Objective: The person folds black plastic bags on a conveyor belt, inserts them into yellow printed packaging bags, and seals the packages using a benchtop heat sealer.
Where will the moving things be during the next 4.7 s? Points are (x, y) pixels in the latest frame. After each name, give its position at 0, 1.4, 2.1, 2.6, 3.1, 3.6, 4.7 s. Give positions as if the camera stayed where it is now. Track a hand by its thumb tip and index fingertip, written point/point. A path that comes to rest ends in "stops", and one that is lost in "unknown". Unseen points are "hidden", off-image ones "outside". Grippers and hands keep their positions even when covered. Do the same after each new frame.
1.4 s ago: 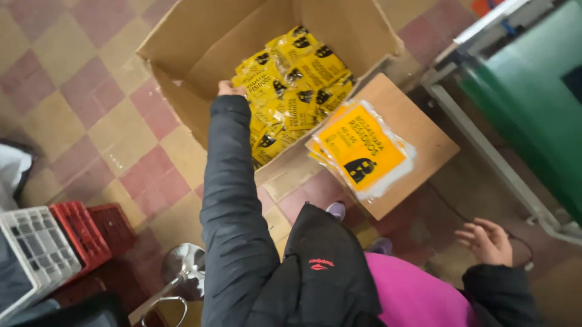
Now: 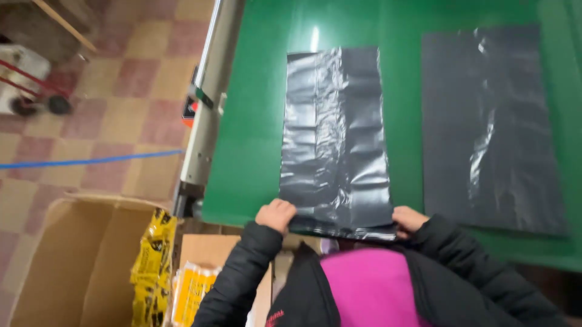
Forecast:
stack of black plastic bags: (335, 144) (335, 141) (328, 154) (357, 166) (338, 170) stops
stack of black plastic bags: (491, 129) (491, 129) (491, 129) (491, 129) (479, 151) (476, 134) (456, 152)
left hand: (287, 223)/(295, 211) (281, 121)/(281, 118) (308, 178)/(301, 143) (327, 181)/(327, 182) (325, 156)/(317, 148) (474, 246)/(481, 205) (424, 142)/(414, 143)
right hand: (388, 215)/(389, 223) (376, 139)/(366, 128) (351, 148)/(363, 120) (350, 205)/(346, 192) (505, 210)/(524, 205) (536, 216)/(559, 215) (506, 118)/(531, 117)

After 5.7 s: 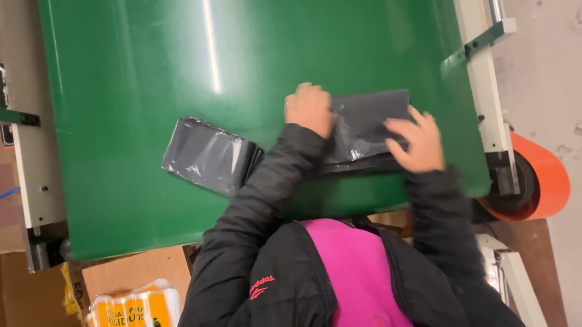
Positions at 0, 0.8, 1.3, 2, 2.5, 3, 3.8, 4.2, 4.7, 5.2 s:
stack of black plastic bags: (364, 130) (365, 145) (379, 148) (335, 152) (336, 149) (337, 147) (358, 184) (317, 197) (306, 183) (314, 169)
yellow printed packaging bag: (141, 310) (141, 310) (141, 310) (141, 310) (134, 319) outside (284, 109) (291, 119) (284, 115) (303, 139)
left hand: (329, 115)/(323, 97) (342, 198)/(342, 193) (350, 132)/(340, 128) (206, 247)/(207, 243) (175, 310)/(173, 311) (99, 312)/(103, 310) (316, 142)/(312, 139) (320, 154)/(320, 149) (267, 161)/(263, 158) (282, 163)/(276, 164)
right hand: (387, 143)/(386, 124) (346, 193)/(340, 167) (396, 168)/(387, 162) (353, 140)/(350, 135) unknown

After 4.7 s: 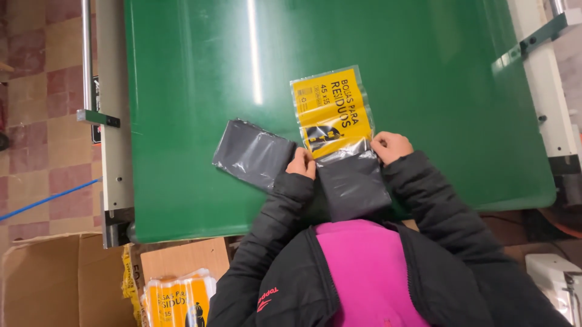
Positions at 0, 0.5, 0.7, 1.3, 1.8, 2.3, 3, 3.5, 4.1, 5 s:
stack of black plastic bags: (254, 156) (254, 156) (254, 156) (268, 158) (297, 148) (318, 141) (330, 192) (308, 205) (324, 196) (284, 195)
stack of black plastic bags: (352, 182) (363, 165) hidden hidden hidden hidden hidden hidden hidden hidden
yellow printed packaging bag: (332, 114) (351, 136) (361, 111) (359, 145) stops
yellow printed packaging bag: (180, 302) (180, 302) (180, 302) (180, 302) (173, 301) (165, 305) (260, 147) (255, 150) (257, 144) (253, 141)
left hand: (313, 160)/(308, 157) (328, 162)/(322, 163) (311, 150)/(305, 144) (238, 142)/(227, 140) (203, 306)/(192, 306) (175, 300)/(177, 297) (279, 168)/(275, 167) (279, 173)/(273, 161) (278, 169)/(274, 165) (242, 181)/(235, 180)
right hand: (371, 142)/(373, 147) (400, 150)/(398, 156) (431, 117)/(430, 126) (270, 150)/(274, 123) unknown

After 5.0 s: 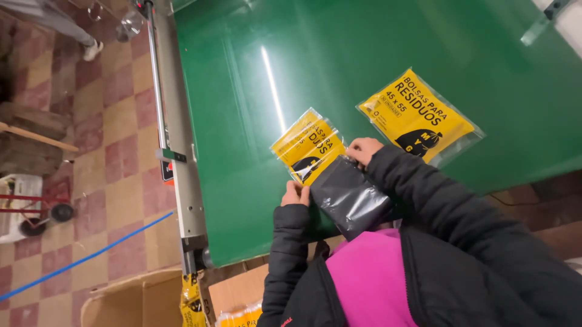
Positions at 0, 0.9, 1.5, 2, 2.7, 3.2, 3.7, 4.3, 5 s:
yellow printed packaging bag: (418, 120) (418, 120) hidden hidden hidden outside outside outside outside
yellow printed packaging bag: (311, 147) (397, 83) (423, 111) (431, 100) outside outside outside outside outside
left hand: (307, 186)/(299, 187) (345, 125)/(338, 124) (443, 117)/(426, 91) (453, 114)/(434, 88) outside outside outside outside outside
right hand: (347, 151)/(349, 151) (439, 69)/(436, 76) (462, 124)/(463, 127) (473, 122)/(479, 112) outside outside outside outside outside

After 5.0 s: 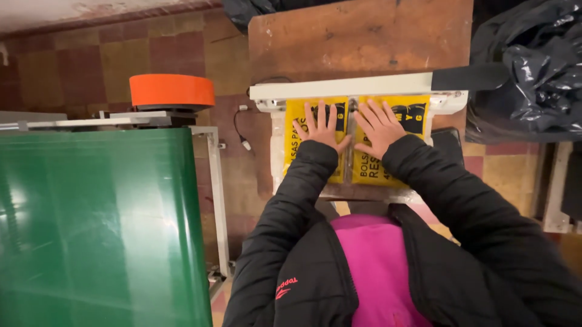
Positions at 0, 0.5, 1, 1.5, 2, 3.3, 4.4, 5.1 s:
yellow printed packaging bag: (391, 141) (388, 143) (385, 147) (385, 147) (385, 147) (385, 147) (389, 143) (305, 208)
yellow printed packaging bag: (316, 140) (314, 139) (312, 143) (311, 141) (309, 138) (308, 144) (320, 155) (278, 288)
white heat sealer arm: (375, 84) (353, 89) (336, 94) (336, 95) (336, 95) (330, 97) (339, 81) (339, 81)
left hand: (350, 138)/(333, 105) (382, 153)/(380, 115) (335, 128)/(324, 109) (340, 140)/(316, 113) (337, 139)/(314, 117) (332, 137)/(298, 121) (312, 159)/(299, 155) (288, 281)/(275, 282)
right hand: (355, 147)/(356, 112) (393, 73)/(411, 67) (386, 91)/(397, 81) (389, 89)/(400, 80) (389, 89)/(399, 82) (389, 93)/(401, 87) (412, 130)/(422, 126) (319, 207)/(305, 202)

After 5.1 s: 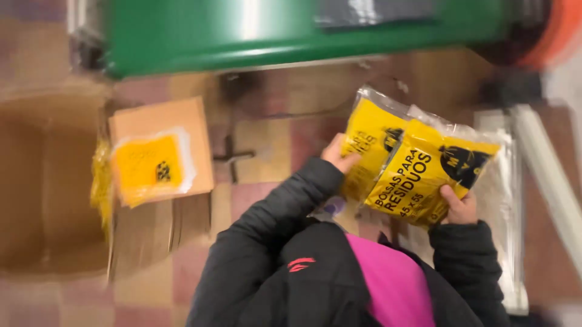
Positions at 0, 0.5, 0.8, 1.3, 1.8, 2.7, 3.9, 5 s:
yellow printed packaging bag: (429, 173) (238, 173) (102, 201) (60, 227) hidden hidden hidden hidden
yellow printed packaging bag: (375, 145) (210, 193) (103, 224) hidden hidden hidden hidden hidden
left hand: (358, 153)/(356, 139) (220, 198)/(206, 182) (94, 226)/(72, 222) (42, 263)/(46, 261) (159, 109)/(152, 102) outside outside outside
right hand: (444, 188)/(443, 174) (246, 182)/(242, 162) (229, 183)/(224, 173) (278, 165)/(276, 158) (292, 120)/(290, 117) outside outside outside

